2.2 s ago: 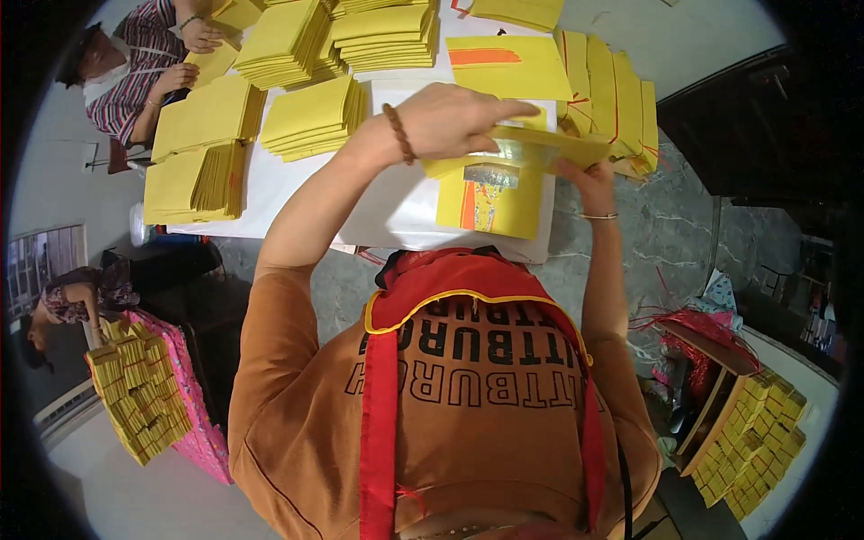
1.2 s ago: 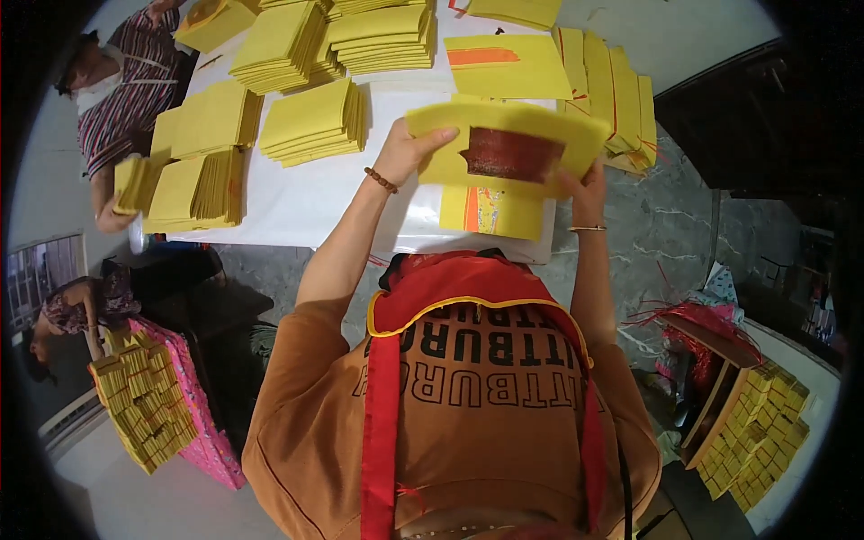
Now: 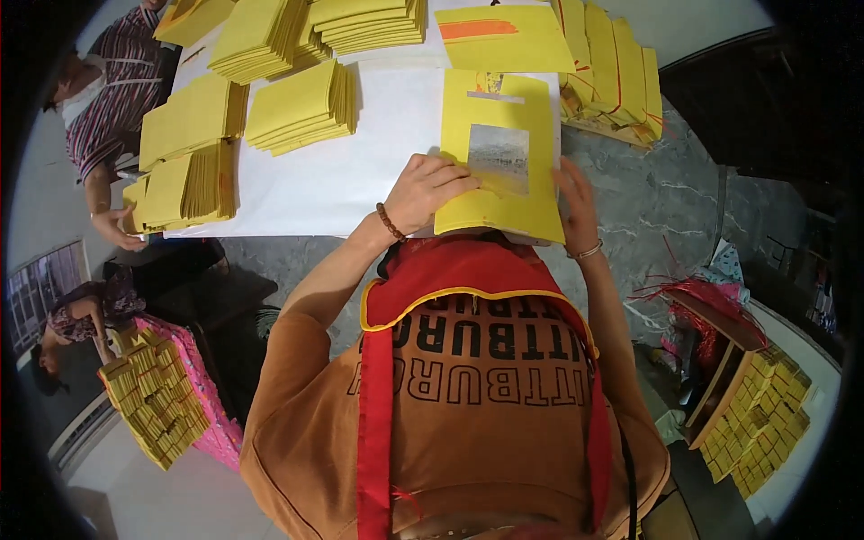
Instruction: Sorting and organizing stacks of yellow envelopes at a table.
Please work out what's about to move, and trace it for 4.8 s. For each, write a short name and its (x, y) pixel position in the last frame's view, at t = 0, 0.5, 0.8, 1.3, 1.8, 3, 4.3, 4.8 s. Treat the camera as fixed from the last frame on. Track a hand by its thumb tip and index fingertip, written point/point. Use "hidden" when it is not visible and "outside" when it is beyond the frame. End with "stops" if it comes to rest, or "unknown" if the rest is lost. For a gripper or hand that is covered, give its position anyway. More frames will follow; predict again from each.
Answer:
bunch of yellow foil-patch papers: (499, 167) (504, 143) (500, 141) (498, 139) (499, 140) (367, 69) (284, 104) (277, 96)
left hand: (460, 202)/(472, 179) (465, 157)/(462, 154) (461, 152)/(449, 156) (459, 149)/(452, 143) (509, 177)/(516, 136) (358, 94)/(379, 58) (294, 125)/(289, 100) (316, 115)/(318, 97)
right hand: (556, 192)/(559, 166) (532, 168)/(539, 144) (532, 167)/(546, 140) (531, 162)/(539, 144) (529, 166)/(543, 143) (562, 151)/(560, 125) (314, 98)/(331, 94) (390, 82)/(393, 67)

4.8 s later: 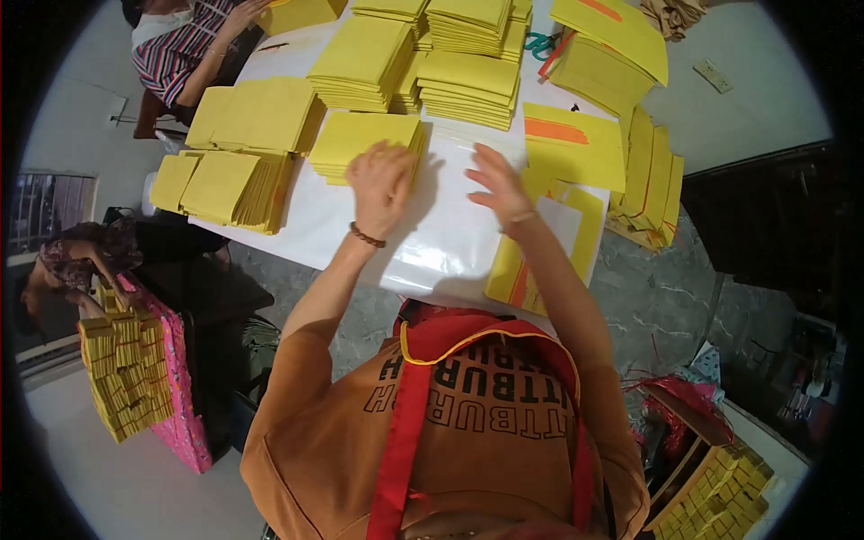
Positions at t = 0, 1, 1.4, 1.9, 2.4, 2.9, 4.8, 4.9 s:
left hand: (403, 173)/(411, 157) (514, 281)/(526, 260) (518, 288)/(517, 281) (513, 270)/(512, 270) (512, 264)/(511, 268) (514, 266)/(513, 267) (508, 279)/(510, 276) (498, 270)/(500, 267)
right hand: (479, 167)/(479, 148) (577, 276)/(582, 257) (583, 271)/(569, 265) (596, 264)/(571, 259) (589, 268)/(572, 256) (588, 276)/(589, 255) (591, 278)/(590, 265) (601, 275)/(591, 262)

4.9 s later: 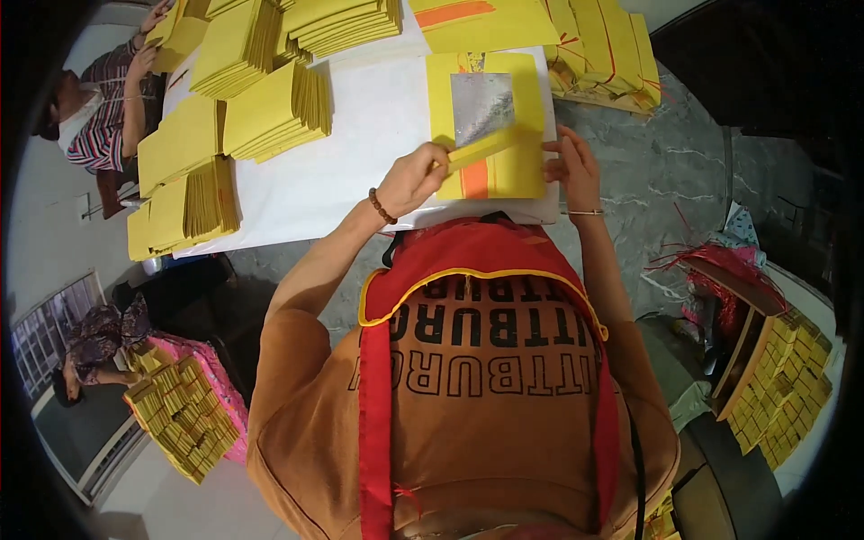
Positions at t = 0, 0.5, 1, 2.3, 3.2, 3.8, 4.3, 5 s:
bunch of yellow foil-patch papers: (483, 115) (464, 116) (470, 117) (485, 124) (488, 125) (477, 124) (469, 119) (442, 44)
left hand: (443, 172)/(444, 168) (431, 111)/(446, 105) (456, 107)/(455, 98) (464, 135)/(449, 92) (504, 145)/(489, 110) (467, 126)/(461, 102) (465, 147)/(466, 95) (430, 60)/(417, 56)
right hand: (566, 139)/(553, 131) (455, 161)/(453, 138) (495, 98)/(483, 92) (545, 114)/(505, 101) (515, 120)/(484, 108) (509, 118)/(475, 111) (476, 148)/(465, 102) (568, 90)/(550, 75)

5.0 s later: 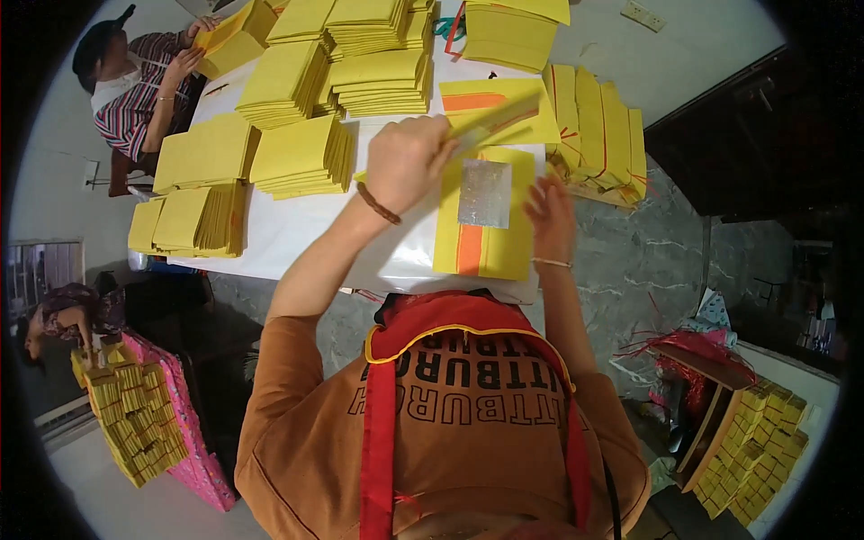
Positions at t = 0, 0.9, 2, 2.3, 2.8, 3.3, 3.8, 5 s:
bunch of yellow foil-patch papers: (466, 135) (491, 198) (472, 203) (463, 199) (475, 203) (474, 202) (470, 205) (460, 213)
left hand: (454, 148)/(445, 142) (505, 227)/(503, 195) (443, 184)/(455, 185) (412, 178)/(428, 176) (480, 208)/(483, 209) (487, 214)/(483, 192) (478, 213)/(473, 189) (456, 201)/(465, 180)
right hand: (560, 186)/(546, 171) (531, 203)/(508, 183) (509, 201)/(486, 189) (504, 202)/(484, 189) (500, 202)/(475, 194) (504, 203)/(478, 189) (497, 206)/(484, 193) (485, 213)/(481, 211)

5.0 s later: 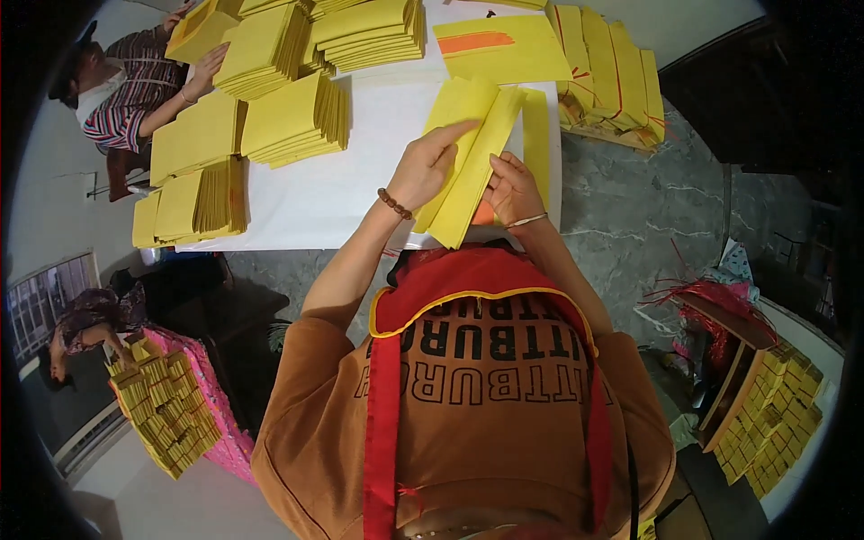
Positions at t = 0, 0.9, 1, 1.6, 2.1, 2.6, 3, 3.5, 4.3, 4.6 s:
bunch of yellow foil-patch papers: (468, 159) (469, 159) (470, 159) (471, 158) (470, 159) (470, 158) (476, 159) (453, 151) (549, 137) (596, 147)
left hand: (463, 146)/(471, 124) (458, 149)/(461, 139) (461, 148)/(467, 135) (487, 174)/(473, 138) (468, 159)/(465, 137) (475, 159)/(475, 138) (455, 148)/(462, 144) (381, 125)/(387, 114) (516, 92)/(528, 67) (577, 91)/(592, 78)
right hand: (496, 158)/(491, 156) (495, 155)/(492, 155) (495, 156)/(490, 154) (496, 154)/(490, 153) (499, 154)/(490, 153) (496, 156)/(489, 154) (510, 157)/(506, 153) (497, 164)/(492, 149) (605, 192)/(588, 168) (620, 188)/(608, 167)

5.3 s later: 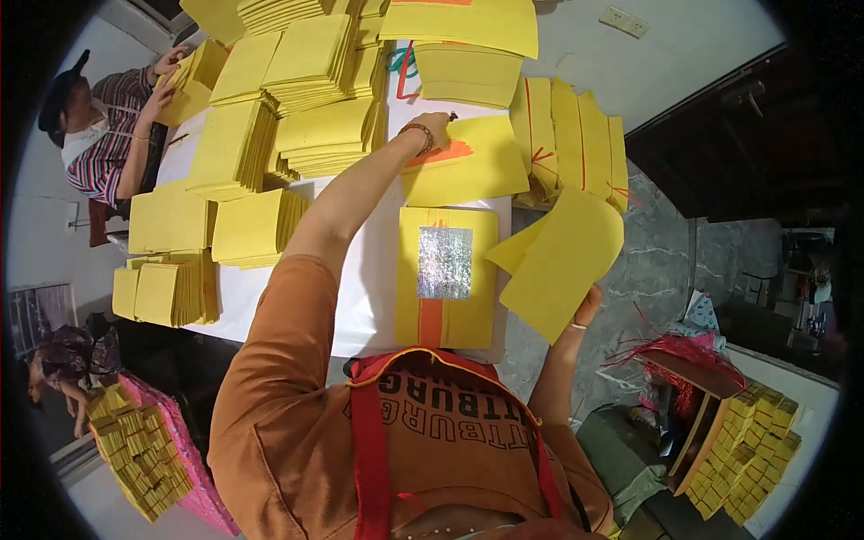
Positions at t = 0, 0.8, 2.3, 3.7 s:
bunch of yellow foil-patch papers: (560, 261) (470, 150) (454, 173) (454, 173)
yellow papers with orange stripe: (466, 162) (314, 109) (409, 283) (406, 284)
left hand: (446, 146)/(444, 123) (255, 138)/(251, 124) (428, 301)/(424, 291) (426, 313)/(412, 274)
right hand: (587, 283)/(579, 267) (493, 163)/(494, 154) (436, 286)/(429, 275) (448, 276)/(425, 261)

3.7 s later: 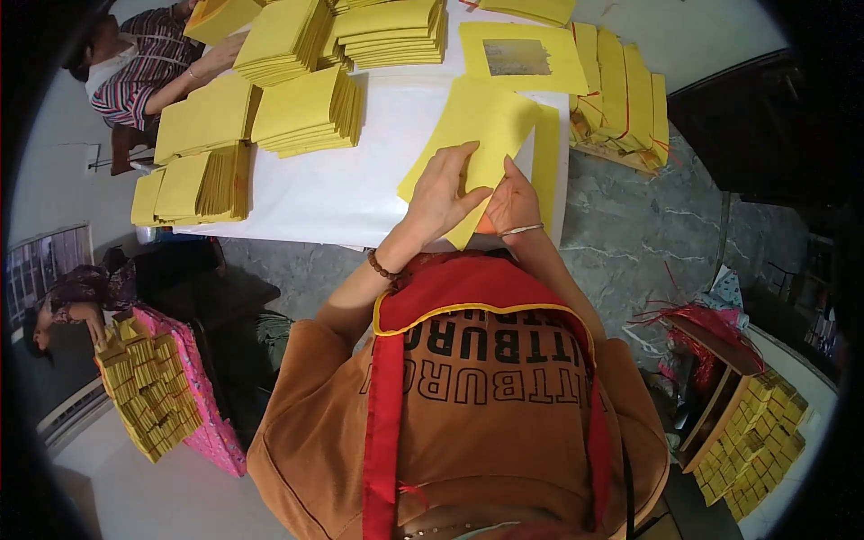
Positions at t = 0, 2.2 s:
yellow papers with orange stripe: (471, 151) (515, 149)
left hand: (487, 192)/(474, 149) (352, 154)/(366, 128)
right hand: (512, 155)/(486, 142) (573, 157)/(549, 139)

